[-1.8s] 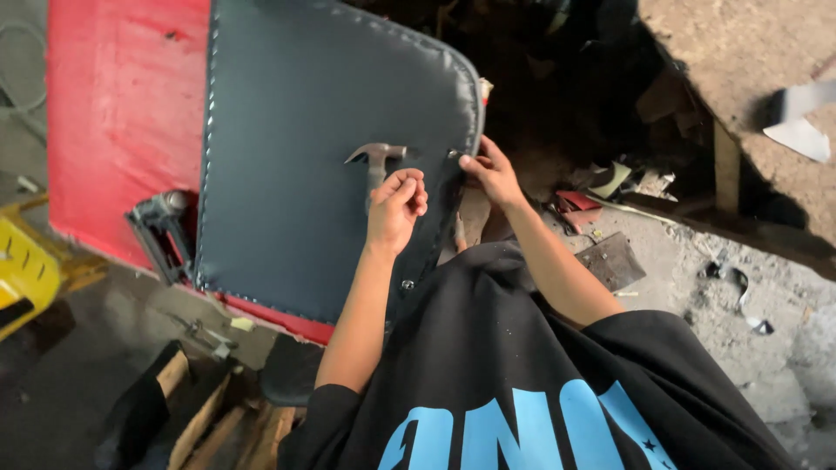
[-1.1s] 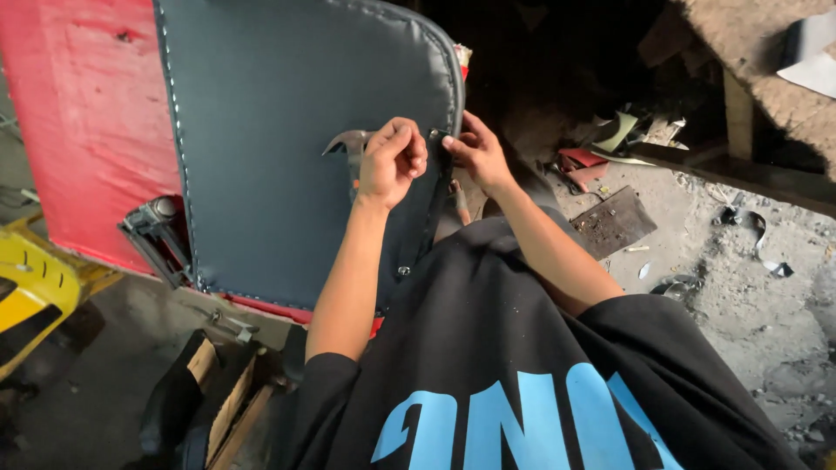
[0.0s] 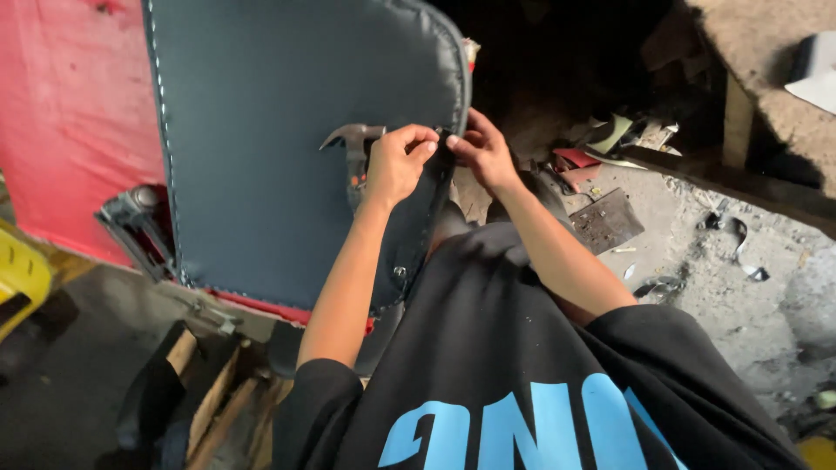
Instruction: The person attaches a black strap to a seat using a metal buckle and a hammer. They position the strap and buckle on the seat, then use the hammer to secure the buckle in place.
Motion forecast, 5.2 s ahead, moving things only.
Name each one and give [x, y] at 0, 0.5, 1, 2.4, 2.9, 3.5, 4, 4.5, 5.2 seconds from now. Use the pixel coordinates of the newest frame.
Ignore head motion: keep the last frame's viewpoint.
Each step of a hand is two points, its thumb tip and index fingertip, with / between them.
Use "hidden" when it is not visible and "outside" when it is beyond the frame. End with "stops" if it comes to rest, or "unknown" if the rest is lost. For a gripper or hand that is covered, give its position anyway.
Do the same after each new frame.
claw hammer: [355, 159] [355, 159] [355, 159] [426, 188] [423, 179] [431, 163] [453, 185] [514, 162] [498, 154]
left hand: [431, 144]/[437, 136] [446, 138]/[447, 135] [445, 135]/[448, 134] [436, 206]/[427, 177] [435, 201]/[424, 170] [436, 183]/[422, 157] [453, 202]/[451, 177] [438, 189]/[440, 175] [430, 167]/[439, 164]
right hand: [445, 138]/[458, 106] [444, 141]/[458, 104] [442, 142]/[454, 99] [435, 157]/[440, 153] [434, 157]/[437, 152] [437, 152]/[441, 148] [449, 187]/[450, 181] [500, 167]/[506, 152] [488, 153]/[488, 144]

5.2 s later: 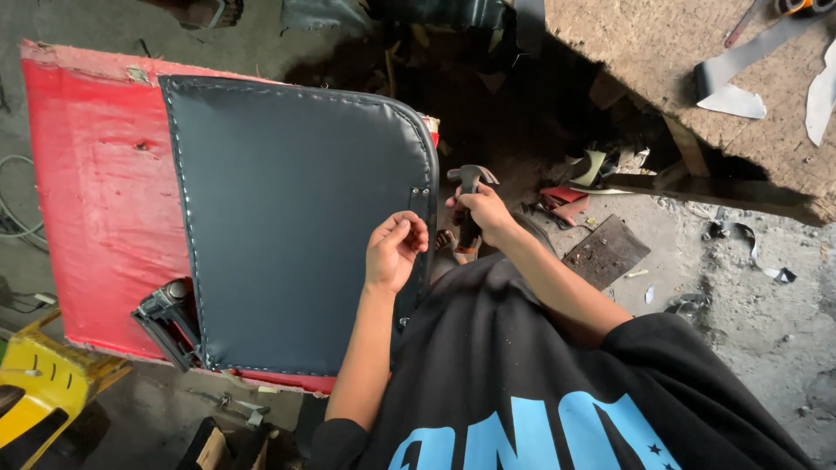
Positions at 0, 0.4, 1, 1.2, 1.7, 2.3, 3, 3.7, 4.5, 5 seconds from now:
claw hammer: [469, 202] [457, 196] [451, 196] [450, 196] [449, 188] [443, 183] [460, 200] [417, 211] [442, 217] [466, 201]
left hand: [409, 222]/[416, 218] [406, 210]/[414, 199] [405, 209]/[407, 199] [412, 203]/[410, 198] [420, 193]/[420, 189] [419, 193]/[418, 195] [420, 214]/[424, 204] [427, 223]/[413, 227] [441, 228]/[438, 213] [411, 220]/[413, 220]
right hand: [459, 203]/[458, 195] [429, 196]/[444, 190] [420, 205]/[439, 197] [413, 198]/[434, 190] [409, 189]/[433, 178] [407, 187]/[423, 177] [459, 175]/[457, 172] [426, 203]/[429, 186] [419, 226]/[421, 214] [450, 205]/[455, 201]

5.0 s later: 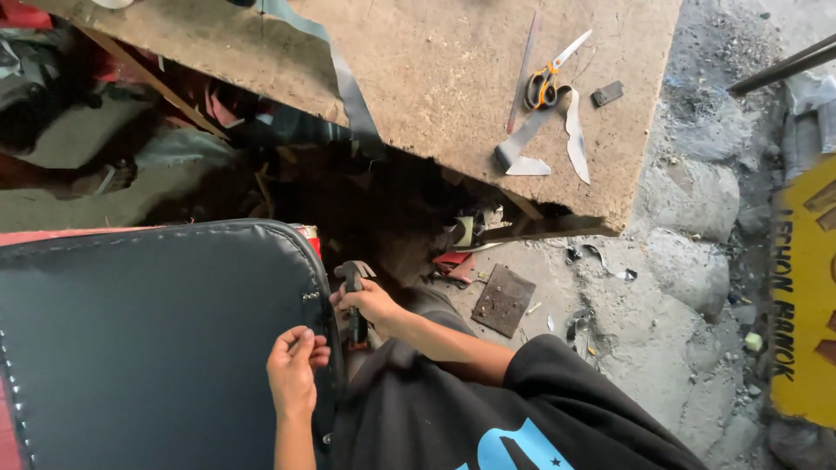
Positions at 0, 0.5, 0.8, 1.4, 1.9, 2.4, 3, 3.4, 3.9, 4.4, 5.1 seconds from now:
claw hammer: [355, 298] [340, 285] [339, 288] [336, 282] [337, 285] [336, 284] [334, 284] [352, 283] [317, 340] [302, 332] [292, 335]
left hand: [308, 331]/[309, 330] [307, 321]/[296, 307] [311, 313]/[309, 305] [305, 304]/[305, 304] [308, 301]/[305, 305] [310, 297]/[305, 303] [310, 299]/[306, 308] [308, 301]/[291, 309] [331, 351]/[321, 357] [312, 339]/[295, 335] [304, 343]/[296, 343]
right hand: [342, 306]/[345, 301] [312, 307]/[326, 290] [314, 307]/[329, 292] [305, 307]/[325, 291] [314, 302]/[329, 289] [315, 299]/[323, 281] [310, 298]/[322, 287] [341, 275]/[346, 281] [327, 330]/[326, 305] [303, 311]/[316, 277] [298, 311]/[310, 274]

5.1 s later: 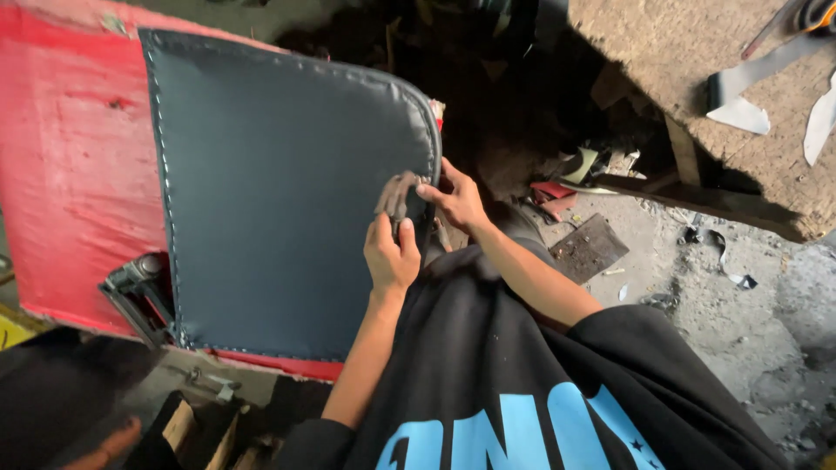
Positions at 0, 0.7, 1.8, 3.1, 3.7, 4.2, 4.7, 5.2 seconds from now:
claw hammer: [396, 209] [401, 208] [399, 208] [456, 179] stops
left hand: [404, 221]/[397, 218] [407, 221]/[395, 216] [408, 222]/[395, 217] [417, 197]/[420, 193] [417, 191]/[415, 186] [425, 187]/[424, 179] [429, 183]/[427, 180] [431, 178]/[430, 180]
right hand: [409, 188]/[429, 154] [413, 187]/[427, 154] [432, 200]/[444, 173] [429, 178]/[440, 166] [427, 186]/[444, 178] stops

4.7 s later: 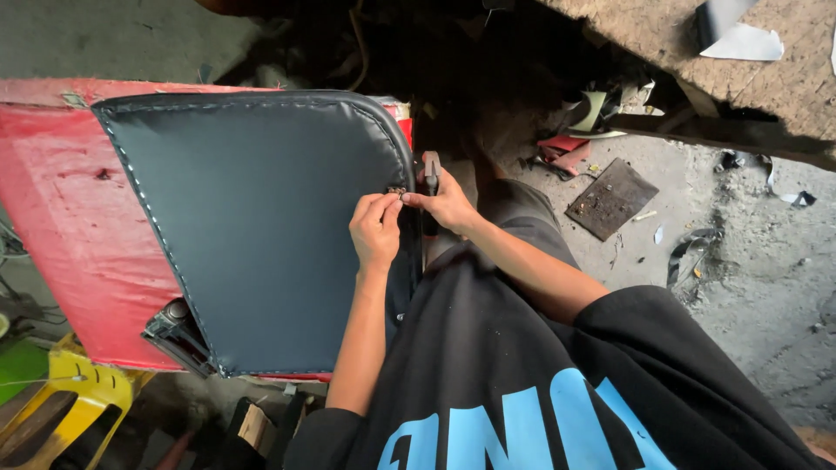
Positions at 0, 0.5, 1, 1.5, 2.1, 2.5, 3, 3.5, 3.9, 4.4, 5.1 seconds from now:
claw hammer: [430, 185] [429, 185] [426, 184] [424, 186] [429, 186] [438, 197] [376, 239] [382, 236] [373, 239] [377, 231] [376, 244]
left hand: [399, 199]/[397, 196] [399, 195]/[398, 196] [397, 195]/[397, 198] [388, 192]/[391, 202] [400, 192]/[393, 200] [400, 225]/[382, 214] [385, 250]/[365, 240] [393, 244]/[376, 231] [382, 251]/[367, 237] [386, 241]/[367, 229] [389, 252]/[370, 246]
right hand: [396, 198]/[415, 181] [400, 197]/[416, 183] [395, 196]/[410, 180] [392, 196]/[404, 177] [399, 196]/[407, 185] [432, 179]/[425, 172] [394, 200]/[414, 180] stops

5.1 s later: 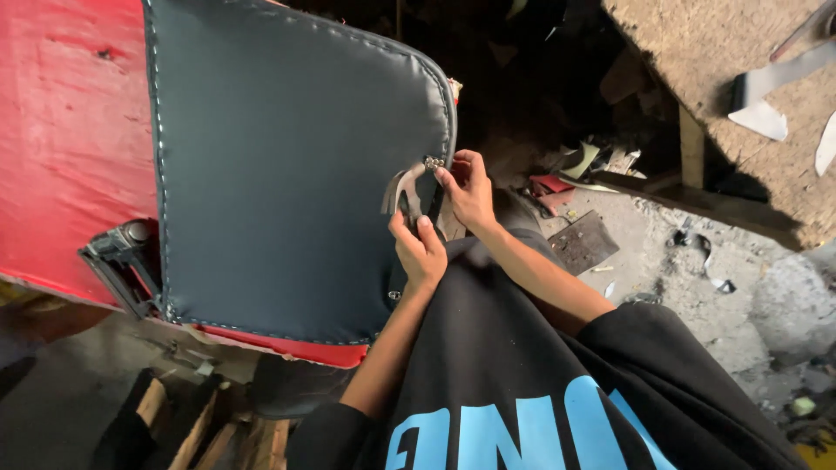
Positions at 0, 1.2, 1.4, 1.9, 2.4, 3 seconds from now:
claw hammer: [410, 205] [442, 188] [425, 206] [436, 191] [424, 210] [434, 200]
left hand: [421, 217]/[403, 206] [458, 194]/[439, 198] [444, 206]/[423, 215] [449, 193]/[430, 198] [442, 209]/[421, 214] [452, 205]/[431, 207]
right hand: [437, 169]/[455, 155] [442, 136]/[446, 141] stops

